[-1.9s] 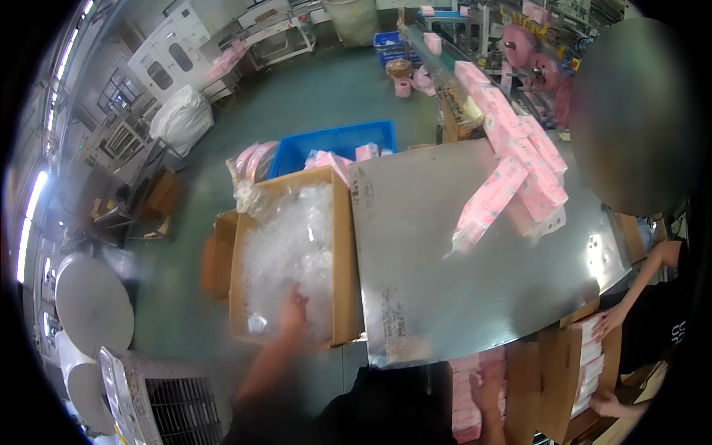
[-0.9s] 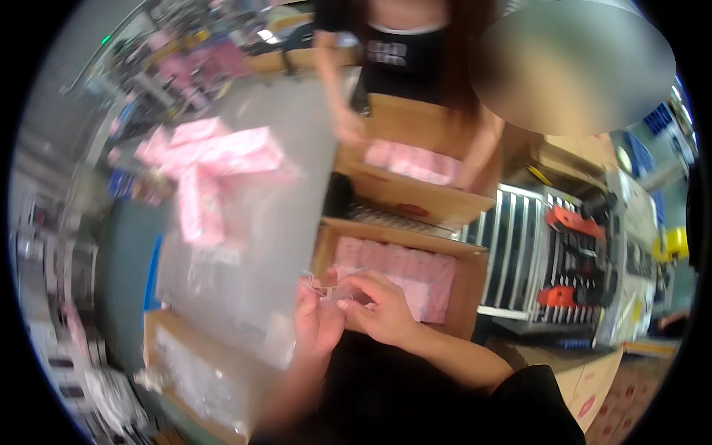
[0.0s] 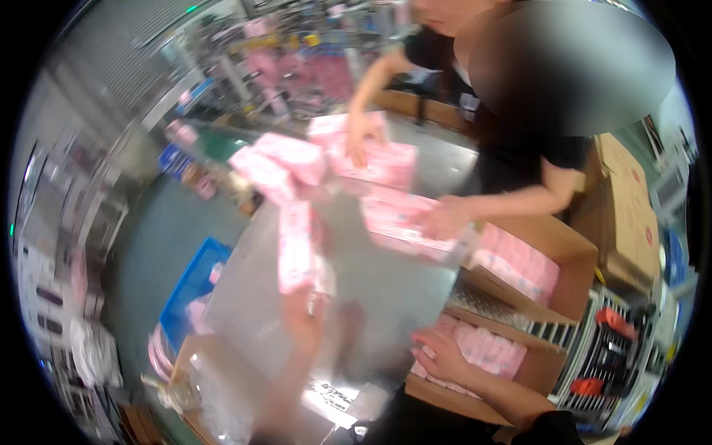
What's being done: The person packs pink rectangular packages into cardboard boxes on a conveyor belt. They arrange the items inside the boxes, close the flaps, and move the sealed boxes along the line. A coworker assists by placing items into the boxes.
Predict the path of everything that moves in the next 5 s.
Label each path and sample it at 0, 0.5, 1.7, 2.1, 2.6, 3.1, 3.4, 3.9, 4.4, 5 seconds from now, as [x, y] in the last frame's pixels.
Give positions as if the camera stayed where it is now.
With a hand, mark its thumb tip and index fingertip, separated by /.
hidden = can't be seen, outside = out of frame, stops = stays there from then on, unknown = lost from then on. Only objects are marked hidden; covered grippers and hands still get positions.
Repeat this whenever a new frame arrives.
pink tissue pack: [296, 245] [292, 322] hidden hidden [255, 324] [283, 335] [296, 347] [287, 334] [264, 347] [257, 363]
pink tissue pack: hidden hidden [323, 215] [323, 215] [323, 215] [323, 215] [323, 215] [288, 278] [290, 323] [291, 342]
pink tissue pack: hidden hidden hidden hidden [261, 177] [261, 177] [261, 177] [261, 177] [266, 226] [241, 329]
pink tissue pack: hidden hidden hidden hidden hidden [165, 177] [165, 177] [165, 177] [165, 177] [279, 191]
left hand: [323, 303]/[313, 293] [322, 348]/[291, 338] [279, 330]/[267, 321] [279, 318]/[259, 309] [291, 325]/[271, 312] [310, 339]/[282, 329] [328, 347]/[298, 340] [310, 333]/[281, 321] [300, 336]/[277, 323] [286, 359]/[264, 346]
right hand: [414, 349]/[413, 332] [308, 337]/[308, 308] [465, 403]/[472, 386] [487, 398]/[495, 381] [490, 402]/[497, 385] [475, 402]/[478, 383] [400, 334]/[396, 310] [327, 306]/[310, 285] [330, 233]/[314, 202] [313, 198]/[304, 169]

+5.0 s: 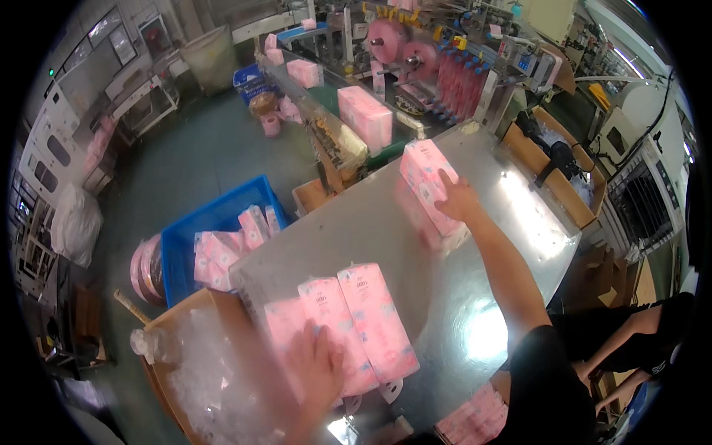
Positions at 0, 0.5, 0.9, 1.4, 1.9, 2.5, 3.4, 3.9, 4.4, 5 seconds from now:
pink tissue pack: [294, 343] [280, 363] [291, 367] [273, 345] [455, 348] [479, 389] [469, 409] hidden hidden hidden
pink tissue pack: [337, 334] [313, 349] [327, 351] [292, 338] [407, 338] [429, 381] [405, 379] [405, 379] [405, 379] [458, 405]
pink tissue pack: [378, 323] [378, 323] [378, 323] [368, 347] [489, 416] [464, 412] [424, 397] [424, 397] [424, 397] [473, 419]
pink tissue pack: [432, 186] [400, 316] [400, 316] [407, 334] [553, 442] [530, 444] outside outside outside [538, 443]
pink tissue pack: [365, 117] [365, 117] [425, 283] [430, 311] outside outside outside hidden hidden hidden
brown cardboard box: [478, 414] [478, 414] [478, 414] [478, 414] [478, 414] [478, 414] [496, 440] outside outside outside
left hand: [336, 354]/[317, 331] [318, 374]/[294, 352] [299, 372]/[270, 354] [286, 368]/[285, 348] [408, 429]/[419, 382] [463, 410]/[493, 399] [468, 408]/[483, 388] [484, 394]/[471, 390] outside [453, 432]/[453, 414]
right hand: [434, 206]/[439, 173] [414, 253]/[418, 223] [435, 306]/[432, 269] [426, 312]/[423, 292] outside/[544, 444] outside/[524, 444] outside outside outside [548, 435]/[563, 425]

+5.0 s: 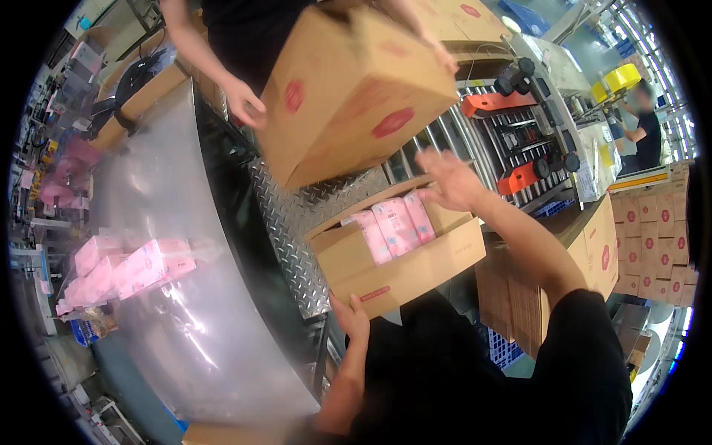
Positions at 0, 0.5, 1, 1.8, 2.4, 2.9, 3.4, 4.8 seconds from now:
brown cardboard box: [398, 250] [417, 235] [487, 138] [575, 156] stops
brown cardboard box with red logo: [595, 256] [595, 256] [595, 256] [591, 287] [642, 298] [432, 287] [461, 298] [449, 260]
left hand: [353, 296]/[331, 289] [315, 275]/[305, 268] [373, 169]/[367, 168] [473, 155]/[463, 156] [570, 191]/[600, 140] [320, 293]/[323, 289] [285, 308]/[244, 327] [329, 321]/[304, 306]
right hand: [425, 189]/[426, 158] [456, 216]/[462, 221] [493, 120]/[497, 125] [533, 307]/[551, 296] unknown

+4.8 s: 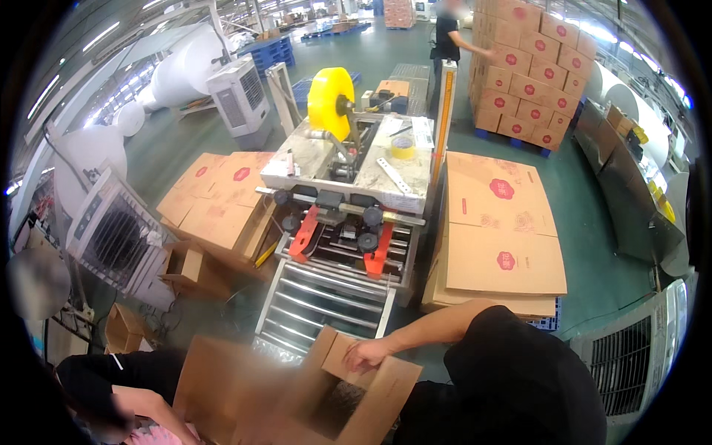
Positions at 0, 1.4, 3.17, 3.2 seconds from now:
brown cardboard box with red logo: [345, 395] [339, 398] [343, 414] [343, 413]
right hand: [366, 375]/[358, 375] [487, 383]/[472, 361] [361, 371]/[346, 367] [360, 371]/[345, 367]

